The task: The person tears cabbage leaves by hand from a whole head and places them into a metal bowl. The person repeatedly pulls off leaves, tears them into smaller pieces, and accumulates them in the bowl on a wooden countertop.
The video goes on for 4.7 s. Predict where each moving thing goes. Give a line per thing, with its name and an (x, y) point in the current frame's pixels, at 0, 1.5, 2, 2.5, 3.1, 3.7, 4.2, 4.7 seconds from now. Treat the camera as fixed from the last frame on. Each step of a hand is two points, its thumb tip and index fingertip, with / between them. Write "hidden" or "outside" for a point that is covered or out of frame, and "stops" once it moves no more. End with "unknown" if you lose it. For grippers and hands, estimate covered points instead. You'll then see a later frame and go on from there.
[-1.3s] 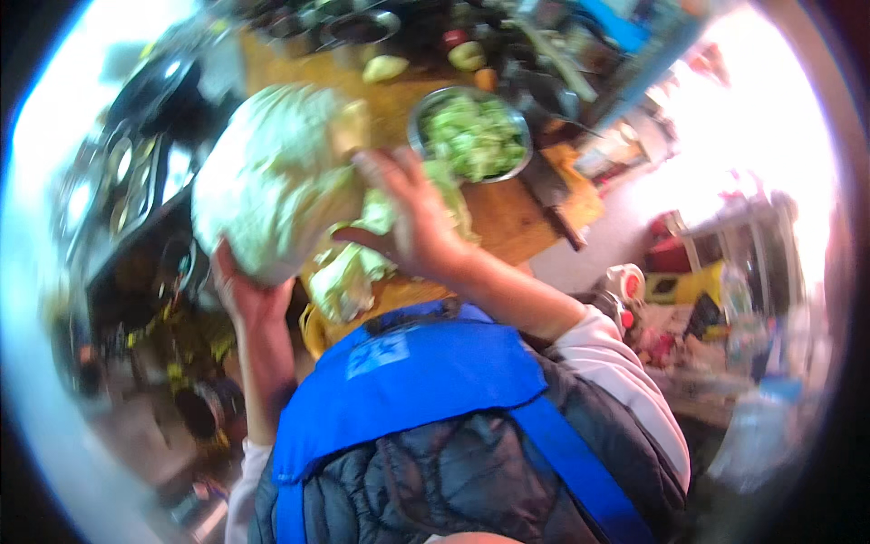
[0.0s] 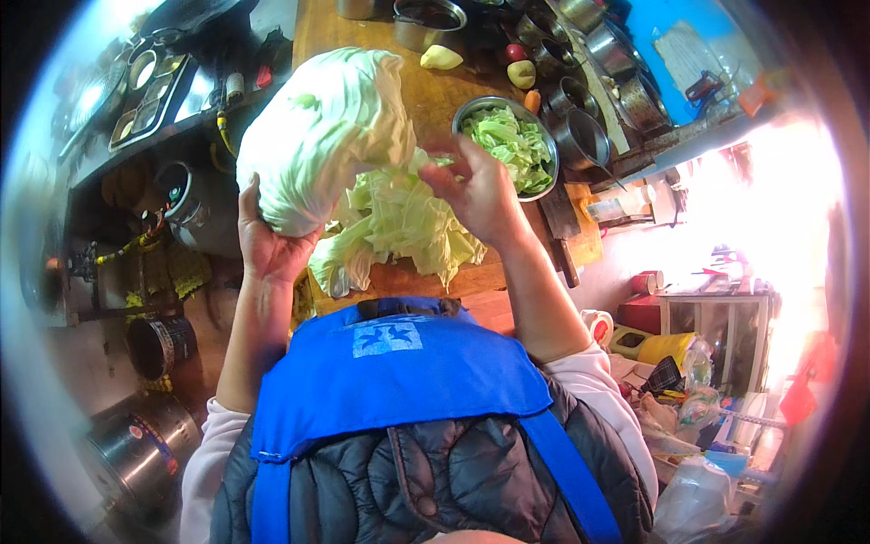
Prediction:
cabbage head: (324, 133) (316, 149) (312, 146) (323, 134) (340, 129) (341, 110) (336, 116) (289, 106)
left hand: (256, 174)/(295, 153) (284, 180)/(275, 160) (260, 169)/(273, 157) (253, 166)/(293, 148) (259, 173)/(299, 154) (272, 185)/(313, 162) (247, 194)/(298, 167) (285, 201)/(327, 165)
right hand: (421, 179)/(424, 150) (357, 224)/(368, 156) (356, 238)/(350, 219) (405, 230)/(425, 167) (366, 184)/(393, 136) (371, 211)/(451, 103) (389, 205)/(430, 121) (409, 192)/(412, 183)

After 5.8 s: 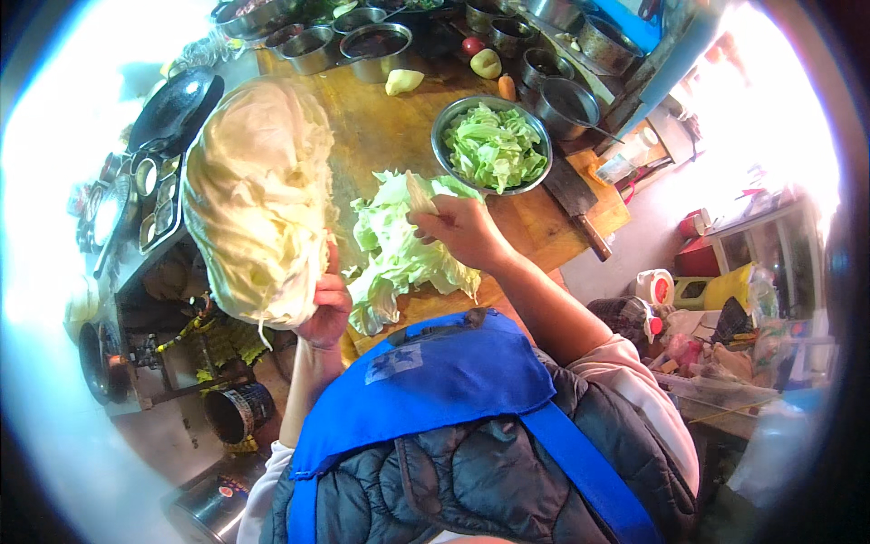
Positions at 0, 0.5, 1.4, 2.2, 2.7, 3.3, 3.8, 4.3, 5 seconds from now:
cabbage head: (261, 201) (337, 226) (322, 180) (333, 232) (333, 245) (332, 269) (352, 274) (357, 301) (374, 336)
large cabbage leaf: hidden hidden hidden hidden hidden (355, 203) (385, 145) (363, 178) (364, 204)
left hand: (286, 276)/(313, 230) (241, 279)/(274, 238) (270, 281)/(277, 247) (238, 301)/(250, 257) (249, 291)/(267, 261) (256, 300)/(267, 267) (275, 343)/(280, 284) (262, 348)/(258, 289) (254, 366)/(251, 311)
right hand: (408, 230)/(415, 220) (420, 121)/(390, 141) (403, 203)/(380, 164) (394, 243)/(402, 158) (371, 244)/(370, 156) (391, 209)/(380, 186) (412, 113)/(406, 118) (406, 190)/(396, 194) (375, 227)/(376, 214)

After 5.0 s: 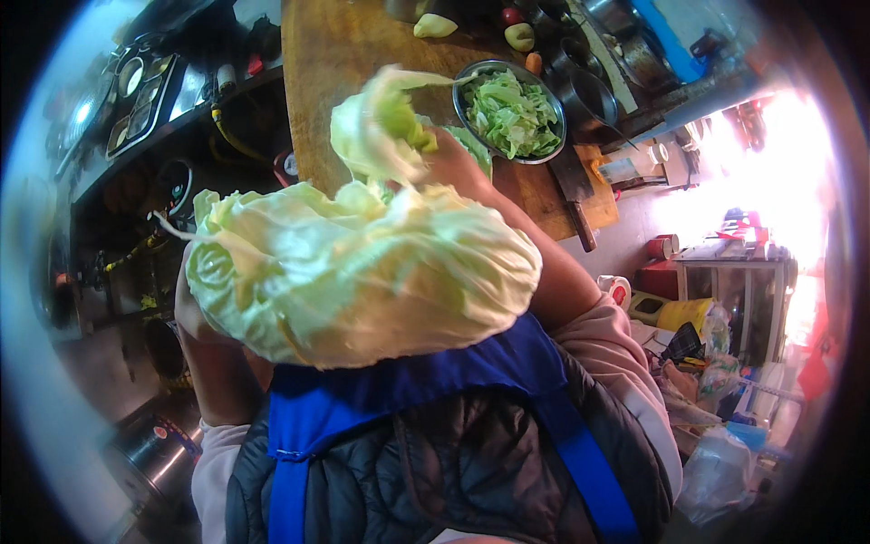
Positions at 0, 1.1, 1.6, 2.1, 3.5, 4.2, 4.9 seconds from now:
cabbage head: (360, 275) (362, 79) stops
large cabbage leaf: (381, 128) (464, 146) (414, 142) (376, 188) (404, 161) (438, 179) hidden
bunch of loose cabbage leaves: (606, 235) (606, 235) (606, 235) (606, 235) (606, 235) (606, 235) (496, 156)
left hand: (214, 293)/(218, 228) (312, 80)/(317, 87) (362, 160)/(354, 184) (283, 163)/(305, 168) (422, 197)/(422, 171) (408, 162)/(408, 156) (438, 200)/(436, 189)
right hand: (390, 154)/(389, 142) (486, 163)/(494, 141) (442, 157)/(458, 120) (433, 194)/(424, 176) (390, 154)/(407, 126) (448, 124)/(443, 127) (435, 131)/(437, 140)

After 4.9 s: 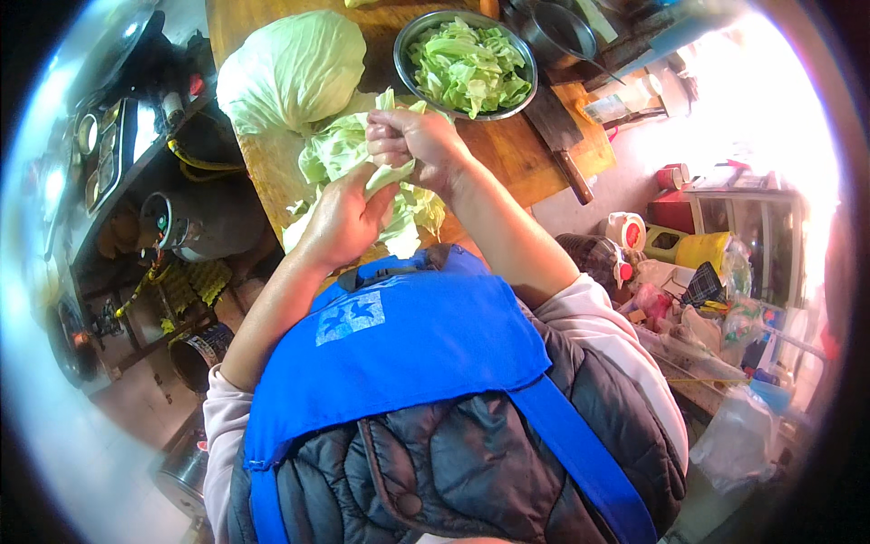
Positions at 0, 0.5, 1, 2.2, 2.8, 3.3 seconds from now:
bunch of loose cabbage leaves: (378, 170) (377, 163) (381, 182) (361, 142) (367, 143) (382, 146)
left hand: (390, 189)/(388, 176) (391, 212)/(347, 145) (402, 210)/(395, 217) (397, 176)/(352, 107) (396, 183)/(371, 118) (377, 166)/(368, 142)
right hand: (373, 113)/(376, 122) (354, 188)/(368, 140) (388, 136)/(391, 143) (367, 152)/(360, 122) (350, 124)/(337, 111) (394, 68)/(385, 75)

